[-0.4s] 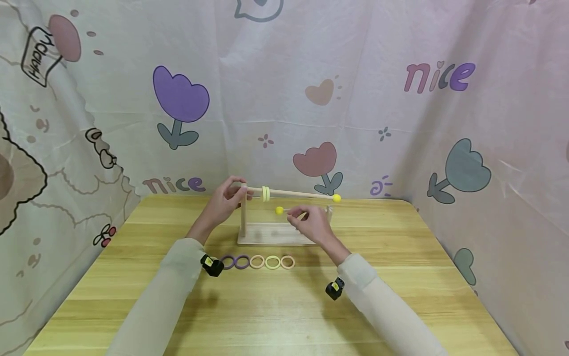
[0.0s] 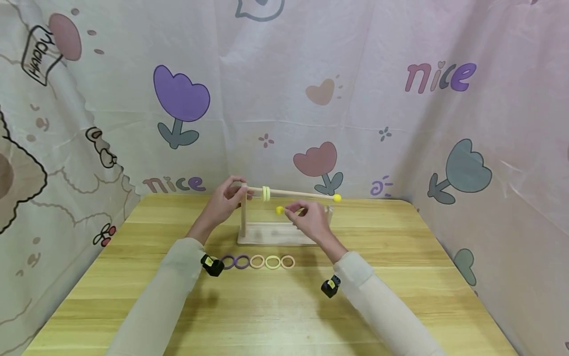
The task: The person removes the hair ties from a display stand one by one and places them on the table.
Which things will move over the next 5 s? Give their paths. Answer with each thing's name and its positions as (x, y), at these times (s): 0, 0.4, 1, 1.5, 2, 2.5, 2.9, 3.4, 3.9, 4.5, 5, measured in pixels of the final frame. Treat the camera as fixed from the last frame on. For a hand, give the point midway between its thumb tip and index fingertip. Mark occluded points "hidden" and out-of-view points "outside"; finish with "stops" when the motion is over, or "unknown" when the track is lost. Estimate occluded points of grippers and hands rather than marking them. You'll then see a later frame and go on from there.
pale yellow hair tie: (269, 194) (269, 194) (269, 194) (269, 194) (269, 194) (268, 194) (268, 193) (272, 193) (278, 195) (285, 195) (289, 196)
right hand: (280, 212) (277, 206) (269, 202) (265, 201) (260, 201) (259, 200) (261, 199) (268, 199) (276, 199) (285, 199) (288, 199)

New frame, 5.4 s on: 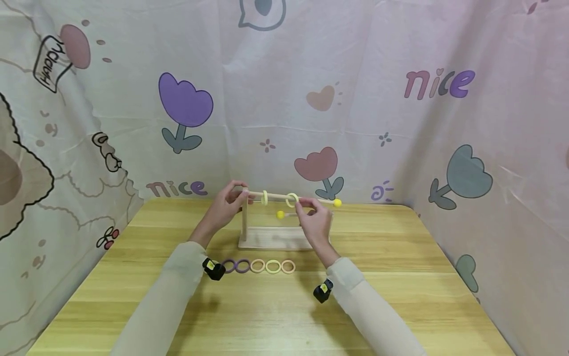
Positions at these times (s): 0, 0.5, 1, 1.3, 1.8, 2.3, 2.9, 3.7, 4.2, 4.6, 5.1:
pale yellow hair tie: (293, 200) (298, 201) (306, 200) (310, 200) (316, 201) (321, 202) (327, 203) (332, 204) (334, 204) stops
right hand: (292, 203) (298, 202) (307, 202) (310, 202) (316, 204) (321, 205) (327, 206) (333, 207) (336, 206) stops

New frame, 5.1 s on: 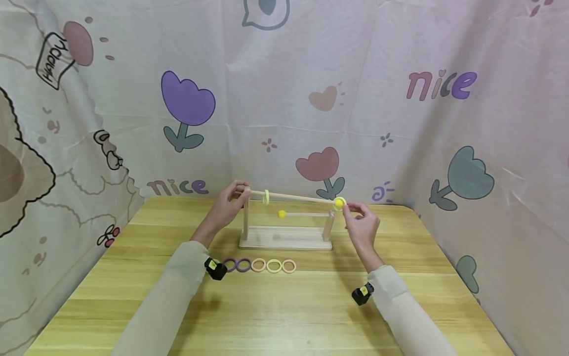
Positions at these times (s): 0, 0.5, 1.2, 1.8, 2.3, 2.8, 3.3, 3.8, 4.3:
pale yellow hair tie: (340, 204) (344, 205) (346, 206) (332, 212) (322, 223) (314, 240) (309, 250) (305, 256) (306, 260)
right hand: (342, 206) (348, 206) (348, 208) (334, 213) (323, 224) (313, 240) (309, 248) (304, 254) (304, 258)

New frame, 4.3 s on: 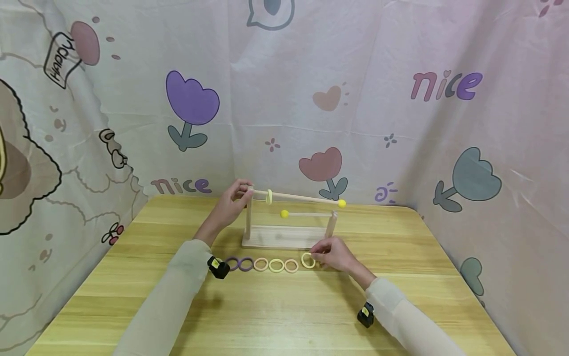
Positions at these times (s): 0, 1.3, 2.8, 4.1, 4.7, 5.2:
right hand: (307, 258) (306, 262) (304, 262) (281, 214) (271, 205) (264, 202)

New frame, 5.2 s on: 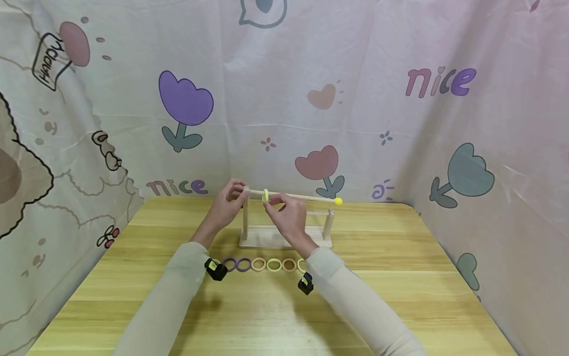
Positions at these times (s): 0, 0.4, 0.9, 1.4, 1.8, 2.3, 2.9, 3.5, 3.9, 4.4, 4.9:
pale yellow hair tie: (266, 196) (268, 197) (273, 197) (282, 198) (288, 199) (296, 200) (305, 201) (318, 202) (325, 202) (332, 203) (335, 203)
right hand: (260, 202) (264, 201) (271, 201) (280, 202) (287, 203) (296, 203) (306, 203) (319, 204) (327, 205) (334, 205) (338, 205)

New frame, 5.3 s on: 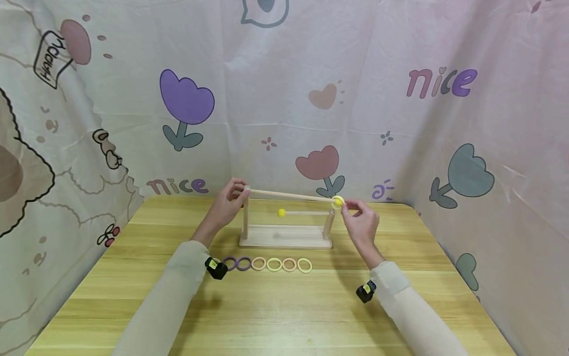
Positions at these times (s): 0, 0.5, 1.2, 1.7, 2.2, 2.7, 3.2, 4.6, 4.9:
pale yellow hair tie: (338, 203) (342, 202) (349, 205) (348, 207) (346, 208) (345, 209) (342, 211) (324, 242) (323, 248)
right hand: (341, 204) (345, 203) (352, 207) (351, 209) (348, 209) (348, 210) (344, 213) (325, 243) (324, 248)

